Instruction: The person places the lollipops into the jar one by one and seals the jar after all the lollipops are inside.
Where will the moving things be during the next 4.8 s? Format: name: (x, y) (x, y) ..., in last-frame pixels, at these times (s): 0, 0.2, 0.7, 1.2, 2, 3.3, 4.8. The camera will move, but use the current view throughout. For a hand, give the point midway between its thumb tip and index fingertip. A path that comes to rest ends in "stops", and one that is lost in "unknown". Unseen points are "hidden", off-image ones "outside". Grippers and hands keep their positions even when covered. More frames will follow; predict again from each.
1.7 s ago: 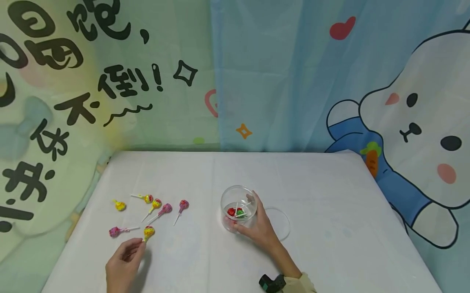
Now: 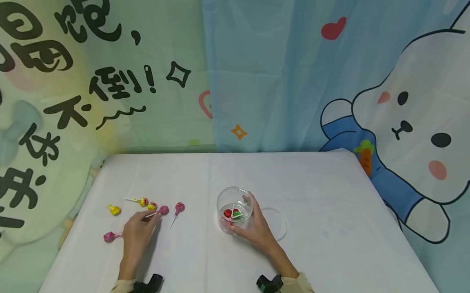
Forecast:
pink lollipop: (162, 211) (162, 214) (168, 214) (200, 207) (225, 202) (223, 211) (223, 211)
left hand: (170, 211) (172, 208) (179, 207) (207, 202) (231, 198) (175, 221) (148, 216)

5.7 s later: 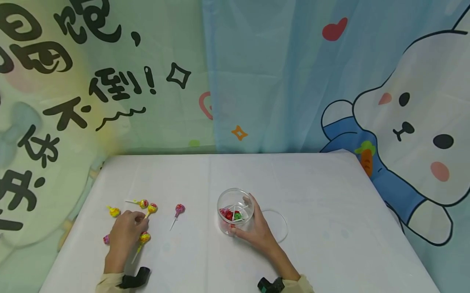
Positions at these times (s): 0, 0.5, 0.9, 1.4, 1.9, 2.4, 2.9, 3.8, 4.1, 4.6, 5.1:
yellow lollipop: (151, 210) (153, 211) (152, 212) (163, 213) (171, 213) (192, 207) (221, 202) (233, 216) stops
left hand: (159, 217) (160, 209) (161, 208) (171, 209) (178, 209) (199, 205) (227, 200) (230, 204) (212, 210) (178, 208) (127, 205)

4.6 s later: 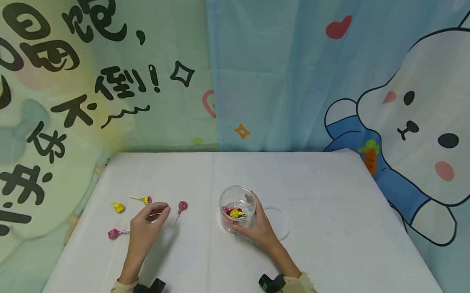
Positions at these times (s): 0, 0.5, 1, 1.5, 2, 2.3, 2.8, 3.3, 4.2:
yellow lollipop: (118, 208) (118, 208) (118, 208) (120, 207) (121, 208) (124, 205) (155, 202) (205, 206) (229, 203)
left hand: (181, 205) (131, 201) (125, 198) (136, 196) (140, 197) (142, 194) (168, 193) (212, 199) (232, 192)

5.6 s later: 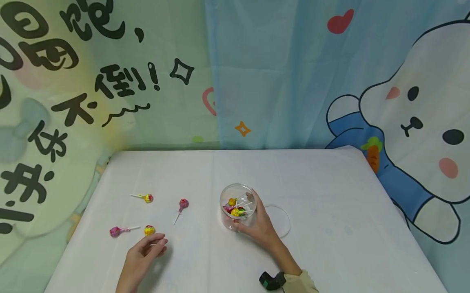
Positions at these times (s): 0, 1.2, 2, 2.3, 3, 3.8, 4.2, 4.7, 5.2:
pink lollipop: (183, 206) (184, 206) (195, 204) (203, 201) (234, 197) (238, 206) stops
left hand: (178, 233) (192, 209) (205, 201) (210, 198) (238, 194) (222, 198) (201, 195) (153, 186) (154, 195)

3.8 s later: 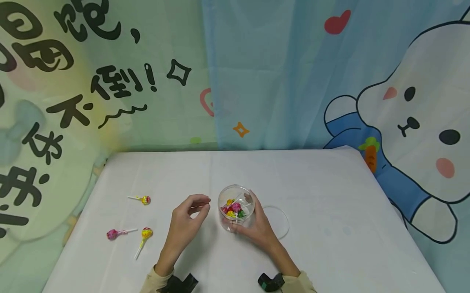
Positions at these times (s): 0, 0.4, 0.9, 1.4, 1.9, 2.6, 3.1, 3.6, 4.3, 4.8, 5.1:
yellow lollipop: (144, 199) (144, 199) (144, 199) (144, 199) (145, 200) (161, 194) (201, 201) (221, 202) (228, 202) stops
left hand: (220, 200) (199, 197) (150, 187) (152, 196) (153, 200) (170, 193) (208, 199) (228, 198) (230, 191) (218, 200) (208, 209)

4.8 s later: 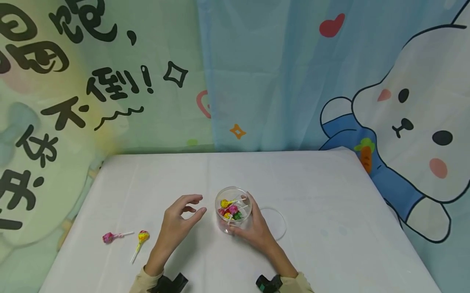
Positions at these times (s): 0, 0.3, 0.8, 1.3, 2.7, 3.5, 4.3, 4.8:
pink lollipop: (110, 238) (110, 238) (110, 238) (110, 238) hidden (198, 219) (228, 211) (226, 209)
yellow lollipop: (142, 238) (142, 238) (142, 238) (142, 238) (142, 238) (183, 238) hidden hidden
left hand: (215, 202) (205, 211) (183, 225) (138, 231) (152, 222) (203, 214) (230, 207) (217, 211)

